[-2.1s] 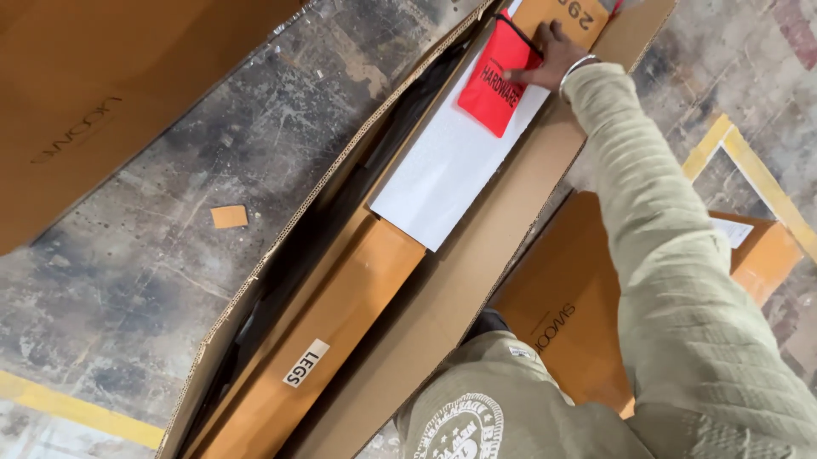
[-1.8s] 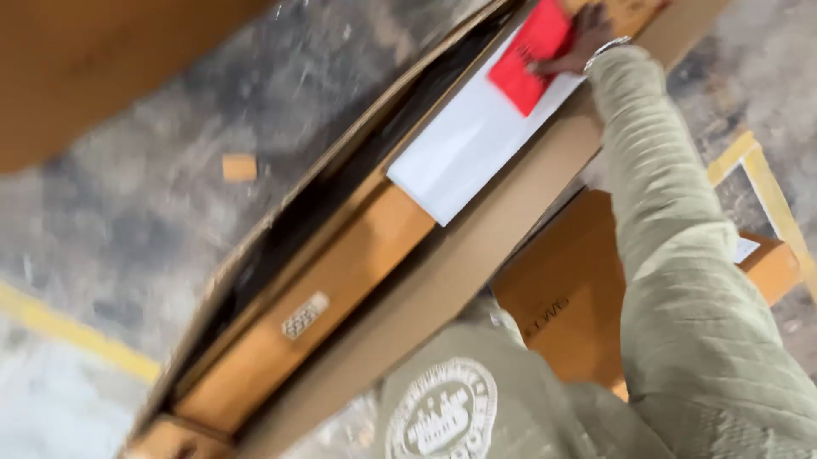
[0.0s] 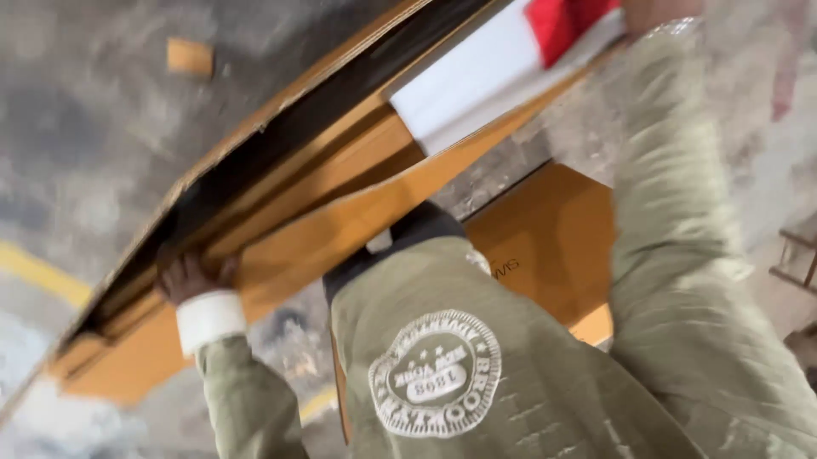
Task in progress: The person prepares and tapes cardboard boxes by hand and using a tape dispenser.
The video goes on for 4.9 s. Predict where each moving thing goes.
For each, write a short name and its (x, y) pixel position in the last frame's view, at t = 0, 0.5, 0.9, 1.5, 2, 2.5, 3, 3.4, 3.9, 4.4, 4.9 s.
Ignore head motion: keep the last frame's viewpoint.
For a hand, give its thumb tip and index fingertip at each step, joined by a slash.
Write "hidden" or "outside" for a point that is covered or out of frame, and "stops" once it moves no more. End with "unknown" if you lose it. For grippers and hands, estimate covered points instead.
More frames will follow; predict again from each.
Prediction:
long orange cardboard box: (351, 179) (380, 145) (463, 81) (434, 73) (403, 96) (438, 84) (474, 63) (441, 32) (451, 50) (496, 61) (508, 63)
red hardware pouch: (568, 23) (568, 23) (568, 23) (568, 23) (568, 23) (568, 23) (568, 23) (568, 23) (568, 23) outside outside
roll of clear tape: (211, 321) (219, 322) (327, 212) (330, 207) (336, 223) (432, 152) (525, 80) (509, 85) (519, 79) (524, 96) (484, 92)
left hand: (239, 263)/(195, 253) (230, 249)/(199, 247) (376, 156)/(348, 136) (367, 144)/(335, 134) (367, 157)/(335, 127) (468, 72)/(428, 40) outside (520, 5)/outside outside (555, 8)/(532, 4) (535, 26)/(521, 23)
right hand: (593, 3)/outside outside (513, 5)/outside outside outside outside outside outside outside outside outside

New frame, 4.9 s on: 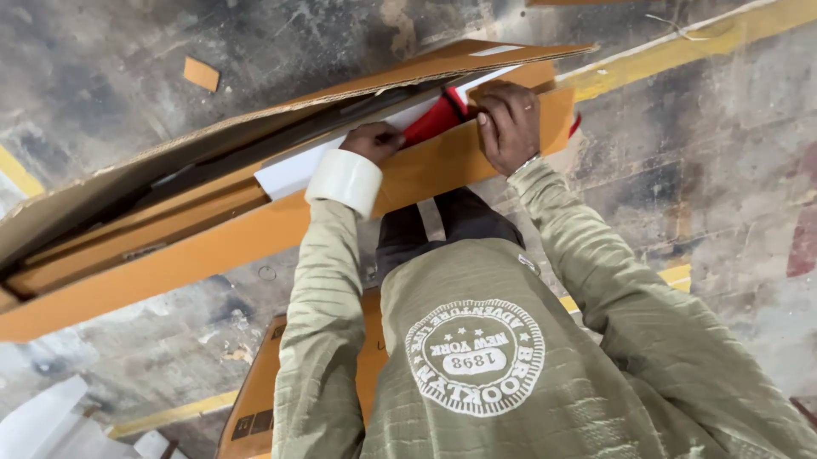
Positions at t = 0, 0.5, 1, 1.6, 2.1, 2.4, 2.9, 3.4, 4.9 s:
long orange cardboard box: (294, 179) (328, 189) (328, 189) (328, 189) (328, 189) (328, 192) (322, 177) (325, 167) (291, 166)
red hardware pouch: (431, 121) (445, 130) (477, 194) (471, 182) (476, 182) (451, 189) hidden hidden hidden
roll of clear tape: (345, 182) (347, 157) (405, 205) (410, 218) (422, 216) (386, 290) (371, 195) (361, 190) (364, 190)
left hand: (402, 140)/(398, 133) (400, 160)/(411, 152) (452, 216)/(468, 193) (459, 205)/(461, 192) (491, 209)/(458, 205) (445, 243)/(425, 230) (430, 157)/(398, 112) (424, 147)/(397, 98) (413, 133)/(375, 107)
right hand: (483, 114)/(482, 100) (580, 132)/(568, 131) (581, 134)/(574, 135) (582, 124)/(572, 129) (581, 127)/(571, 131) (583, 123)/(572, 129) (586, 117)/(574, 124) (600, 125)/(601, 131) (441, 129)/(445, 109)

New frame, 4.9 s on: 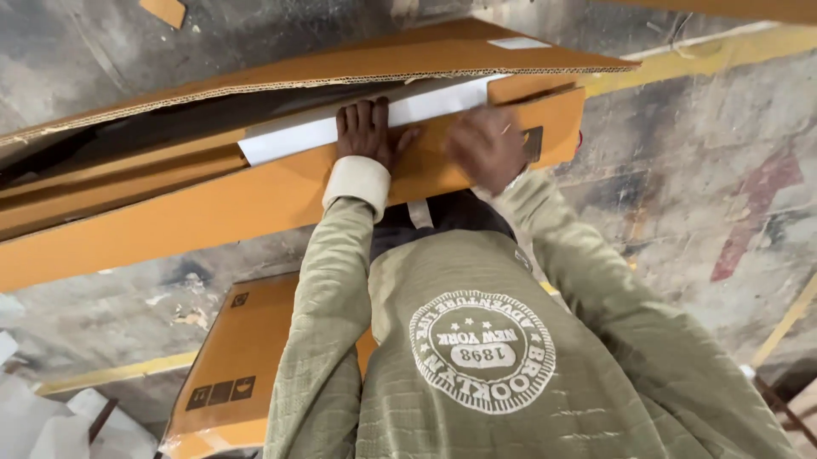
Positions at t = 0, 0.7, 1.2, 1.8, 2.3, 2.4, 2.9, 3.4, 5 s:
long orange cardboard box: (281, 153) (290, 180) (269, 191) (252, 178) (240, 205) (236, 202) (207, 200) (181, 201) (134, 199)
roll of clear tape: (357, 186) (361, 205) (369, 247) (389, 219) (168, 265) (124, 259) (161, 272) (182, 280) outside
left hand: (417, 133)/(379, 98) (413, 145)/(398, 117) (416, 215)/(393, 170) (417, 167)/(407, 147) (72, 246)/(91, 236) (28, 240)/(77, 231) (115, 220)/(118, 209) (143, 234)/(133, 227) outside
right hand: (453, 140)/(462, 121) (430, 144)/(404, 119) (434, 144)/(397, 117) (423, 223)/(415, 139) (418, 223)/(409, 143) (418, 220)/(408, 141) (417, 226)/(409, 147) (202, 202)/(190, 153) (194, 146)/(187, 104)

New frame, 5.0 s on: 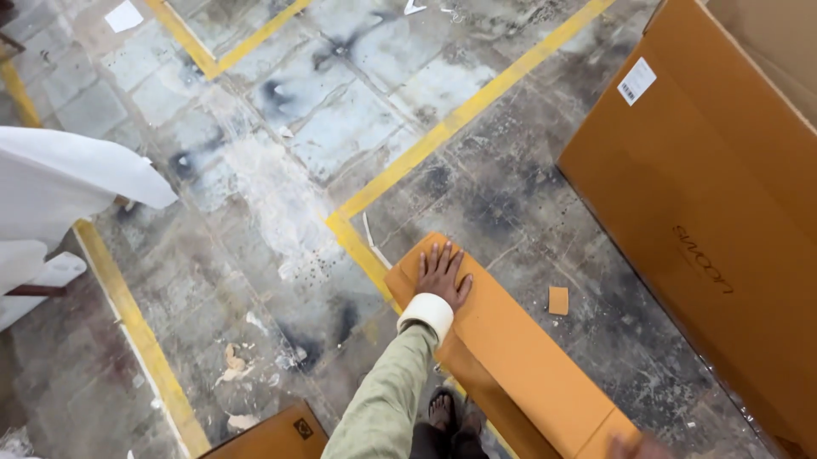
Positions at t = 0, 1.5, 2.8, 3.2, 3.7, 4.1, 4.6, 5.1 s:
long orange cardboard box: (562, 408) (511, 350) (496, 363) (478, 343) (466, 346) (486, 352) (492, 399) (558, 406)
roll of clear tape: (426, 316) (380, 318) (375, 316) (378, 318) (375, 321) (378, 332) (377, 319) (381, 319)
left hand: (470, 277)/(459, 249) (439, 307)/(444, 290) (429, 295)/(425, 295) (432, 298)/(428, 297) (432, 301)/(428, 298) (440, 308)/(432, 306) (433, 297)/(425, 298) (436, 298)/(428, 298)
right hand: (590, 415)/(622, 404) (476, 251)/(482, 268) (470, 264)/(474, 279) (478, 276)/(491, 263) (475, 245)/(475, 235) (412, 236)/(422, 207) (464, 258)/(474, 269) (582, 408)/(613, 402)

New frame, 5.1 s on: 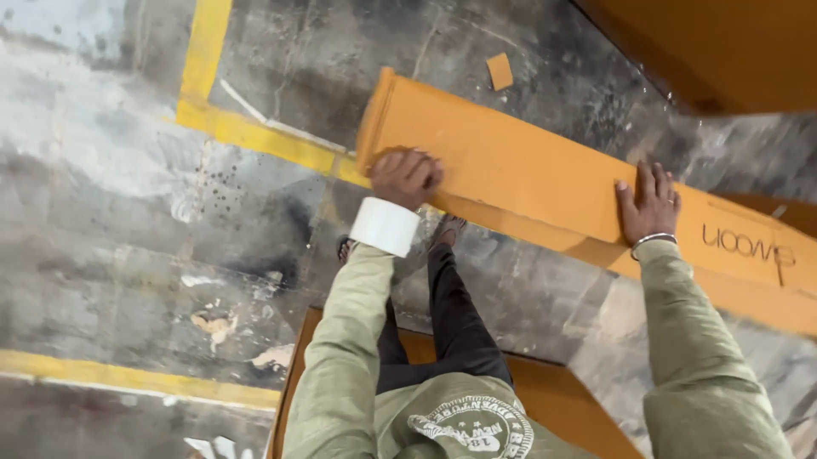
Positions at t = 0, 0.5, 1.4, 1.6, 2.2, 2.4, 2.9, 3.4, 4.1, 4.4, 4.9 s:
long orange cardboard box: (613, 204) (670, 232) (701, 248) (734, 260) (758, 266) (773, 267) (766, 273) (778, 281) (759, 287) (781, 293) (771, 287)
roll of clear tape: (384, 226) (509, 260) (644, 278) (693, 290) (722, 298) (734, 299) (775, 323) (771, 334) (786, 368) (793, 371) (790, 354)
left hand: (434, 163)/(425, 170) (569, 238)/(571, 181) (669, 308)/(706, 243) (711, 315)/(762, 269) (697, 317)/(751, 268) (713, 319)/(762, 265) (786, 352)/outside (783, 338)/outside (816, 338)/outside (816, 333)/(812, 319) outside/(816, 319)
right hand: (613, 186)/(635, 163) (612, 195)/(638, 169) (759, 247)/(790, 250) (770, 277)/(793, 268) (783, 338)/(793, 322) (803, 337)/(812, 320) (793, 341)/(811, 324) outside outside outside outside

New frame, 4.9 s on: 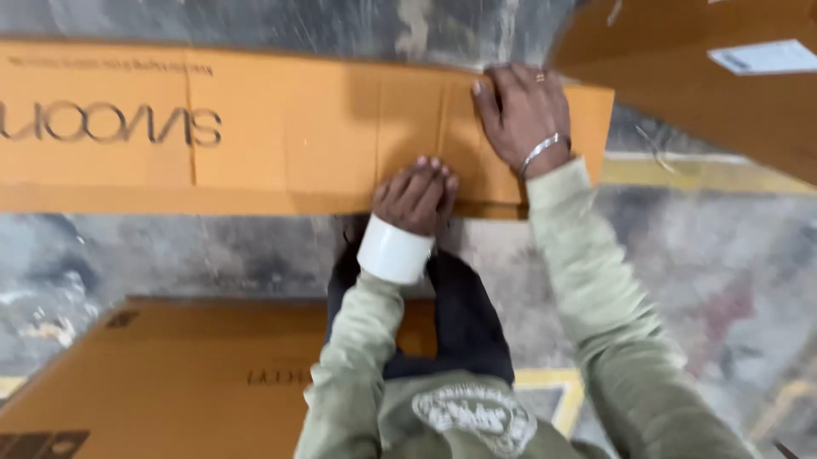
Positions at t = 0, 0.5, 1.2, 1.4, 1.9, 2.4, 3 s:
long orange cardboard box: (204, 140) (215, 127) (223, 150) (226, 150) (183, 172) (195, 154) (192, 112)
roll of clear tape: (396, 249) (401, 252) (401, 259) (394, 261) (351, 223) (473, 118) (510, 114)
left hand: (452, 178)/(444, 173) (459, 186)/(450, 186) (461, 178)/(450, 182) (454, 180)/(441, 180) (431, 111)/(420, 112) (490, 129)/(508, 111) (498, 94)/(487, 79)
right hand: (482, 93)/(493, 79) (544, 75)/(573, 27) (469, 124)/(491, 90) (458, 150)/(481, 103) (517, 188)/(522, 116) (446, 169)/(512, 124) (468, 176)/(522, 126)

